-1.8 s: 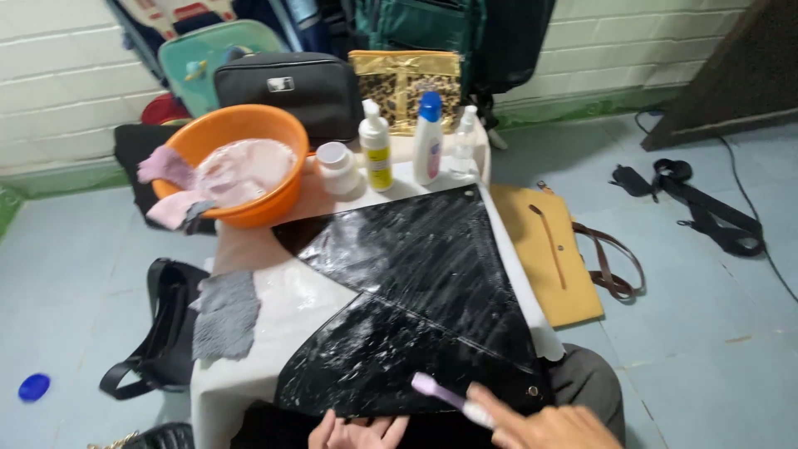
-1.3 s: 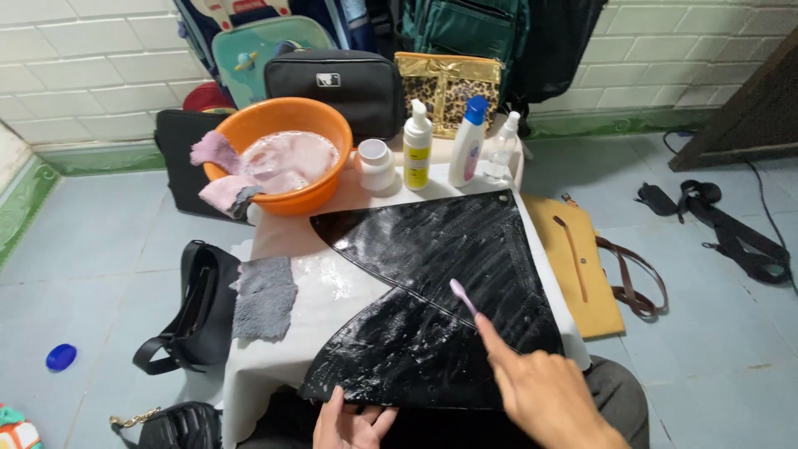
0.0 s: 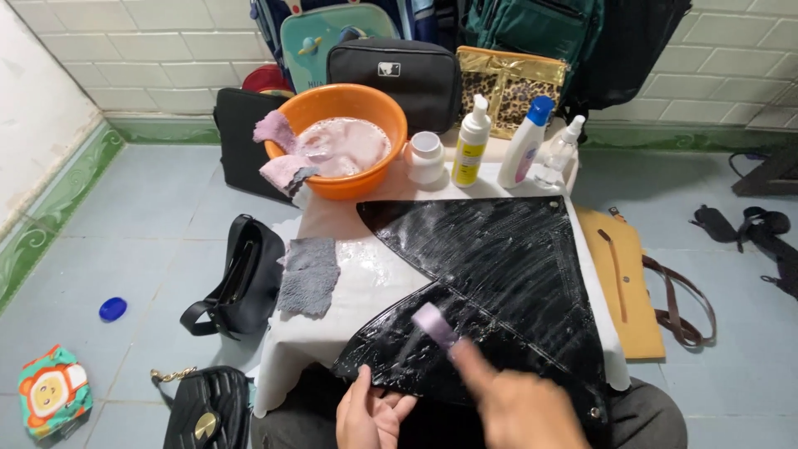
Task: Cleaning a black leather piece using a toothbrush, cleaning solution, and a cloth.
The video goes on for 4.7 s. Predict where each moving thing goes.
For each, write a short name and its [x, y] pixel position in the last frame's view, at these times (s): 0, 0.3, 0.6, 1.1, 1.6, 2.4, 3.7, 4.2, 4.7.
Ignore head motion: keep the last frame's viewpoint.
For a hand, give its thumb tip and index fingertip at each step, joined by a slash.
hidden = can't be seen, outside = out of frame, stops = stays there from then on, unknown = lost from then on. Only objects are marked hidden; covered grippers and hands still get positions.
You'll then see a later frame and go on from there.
purple and white toothbrush: [449, 340] [447, 339] [433, 333] [464, 312] [413, 378] [485, 309] [479, 363] [539, 357] [545, 407]
left hand: [361, 373]/[383, 358] [356, 376]/[377, 358] [343, 372]/[371, 355] [346, 373]/[360, 352] [347, 367]/[371, 362] [363, 364]/[387, 356] [396, 383]/[427, 365] [433, 389]/[458, 365] [466, 394]/[506, 382]
right hand: [491, 401]/[462, 343] [486, 406]/[461, 342] [479, 400]/[450, 337] [503, 367]/[476, 320] [462, 438]/[429, 387] [514, 366]/[499, 324] [513, 440]/[484, 367] [561, 443]/[544, 384] outside/[568, 426]

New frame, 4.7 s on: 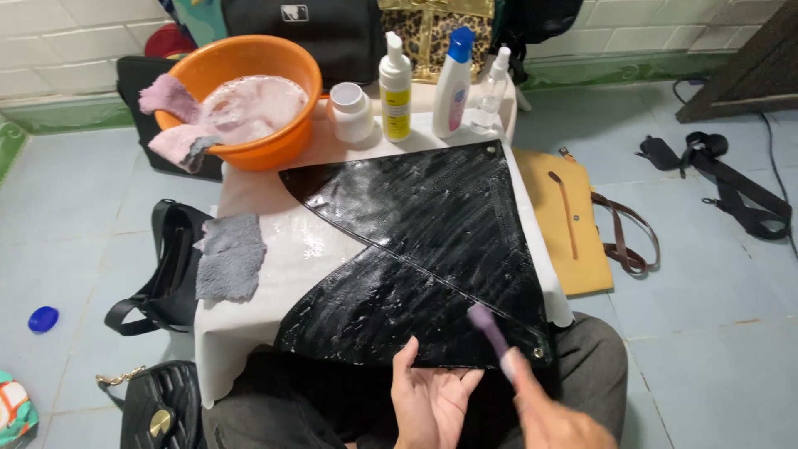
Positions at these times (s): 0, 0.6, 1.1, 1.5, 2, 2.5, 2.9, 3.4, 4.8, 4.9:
purple and white toothbrush: [497, 342] [491, 326] [485, 312] [438, 248] [433, 210] [437, 251] [458, 184] [409, 204] [468, 228] [469, 236]
black leather piece: [420, 259] [421, 260] [427, 255] [429, 251] [426, 245] [414, 250] [407, 249] [408, 242] stops
left hand: [414, 342]/[454, 324] [456, 337]/[494, 324] [419, 338]/[455, 320] [323, 343]/[338, 326] [323, 349]/[330, 344] [334, 337]/[333, 330] [356, 265]/[352, 236] [366, 243]/[361, 229] stops

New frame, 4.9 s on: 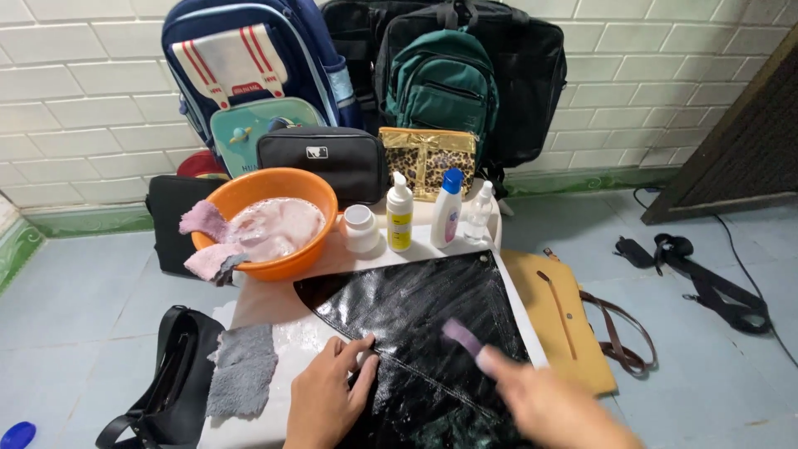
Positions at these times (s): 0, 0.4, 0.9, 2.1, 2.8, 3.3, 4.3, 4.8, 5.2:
purple and white toothbrush: [474, 348] [506, 313] [428, 344] [359, 292] [365, 311] [358, 335] [425, 288] [397, 349] [431, 307]
left hand: [372, 362]/[369, 342] [373, 362]/[370, 343] [370, 362]/[364, 352] [317, 315]/[314, 306] [316, 316]/[305, 287] [321, 311]/[308, 286] [328, 314]/[317, 286] stops
right hand: [512, 379]/[493, 355] [520, 363]/[506, 334] [464, 382]/[445, 348] [377, 325]/[364, 314] [400, 331]/[378, 312] [403, 344]/[371, 330] [451, 324]/[425, 304] [451, 357]/[412, 344] [475, 335]/[441, 318]

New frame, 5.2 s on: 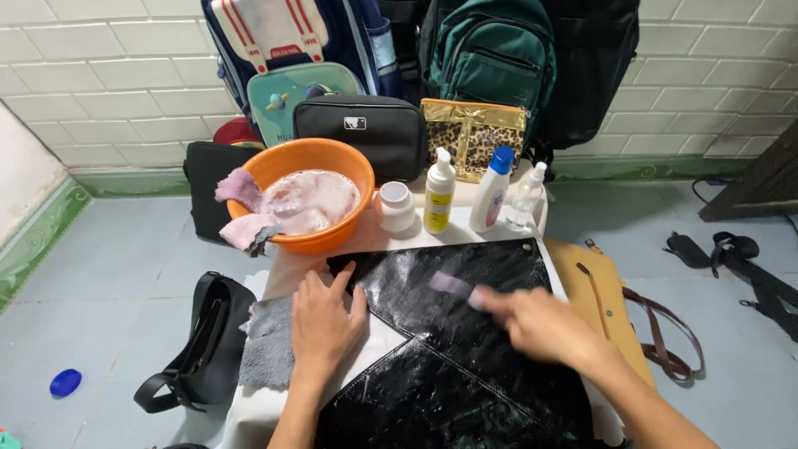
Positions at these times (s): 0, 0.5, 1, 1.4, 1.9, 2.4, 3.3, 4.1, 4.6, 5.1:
purple and white toothbrush: [466, 292] [436, 338] [455, 347] [464, 336] [488, 344] [510, 318] [510, 264] [538, 304] [533, 341] [461, 364]
right hand: [511, 325]/[476, 304] [499, 349]/[452, 341] [515, 362]/[469, 344] [513, 377]/[477, 340] [528, 406]/[493, 357] [564, 367]/[522, 325] [513, 307]/[518, 275] [553, 367]/[531, 325] [589, 405]/[548, 350] [514, 409]/[479, 368]

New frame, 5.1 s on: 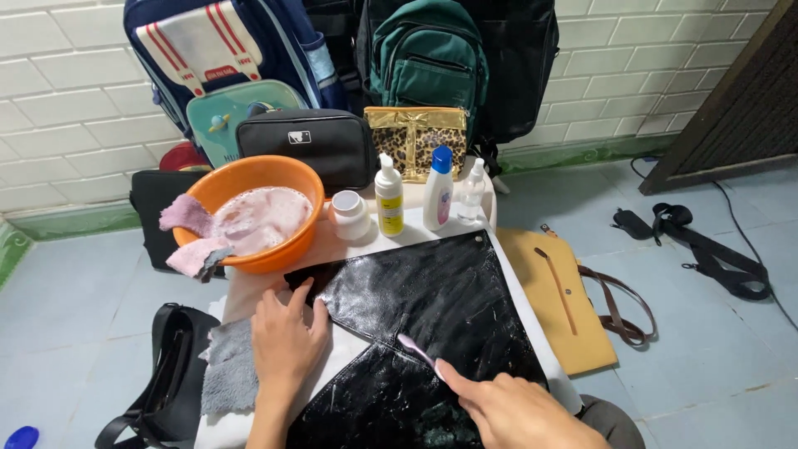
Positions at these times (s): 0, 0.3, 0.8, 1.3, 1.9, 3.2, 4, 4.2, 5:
purple and white toothbrush: [428, 359] [417, 371] [442, 347] [509, 310] [509, 335] [393, 400] [366, 417] outside [393, 448]
left hand: [321, 305]/[307, 281] [317, 306]/[303, 282] [318, 303]/[304, 279] [321, 303]/[307, 280] [322, 304]/[308, 281] outside outside outside outside
right hand: [479, 394]/[446, 360] [468, 399]/[433, 369] [485, 393]/[456, 352] [546, 371]/[516, 330] [551, 385]/[520, 352] [449, 436]/[415, 386] outside/[377, 413] outside outside/[416, 441]

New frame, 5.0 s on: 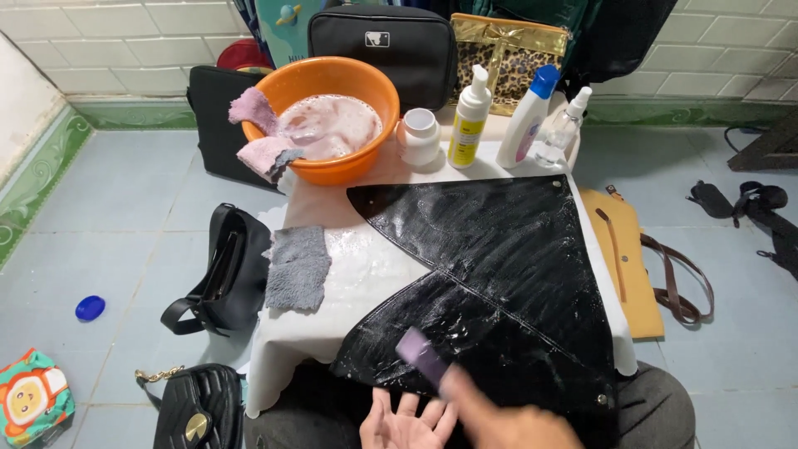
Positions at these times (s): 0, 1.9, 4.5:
purple and white toothbrush: [434, 369] [503, 395] hidden
black leather piece: [481, 291] [474, 289] [456, 247]
left hand: [378, 402]/[379, 371] [445, 395]/[470, 368] [310, 274]/[315, 233]
right hand: [482, 422]/[458, 366] [537, 395]/[531, 357] [346, 128]/[356, 127]

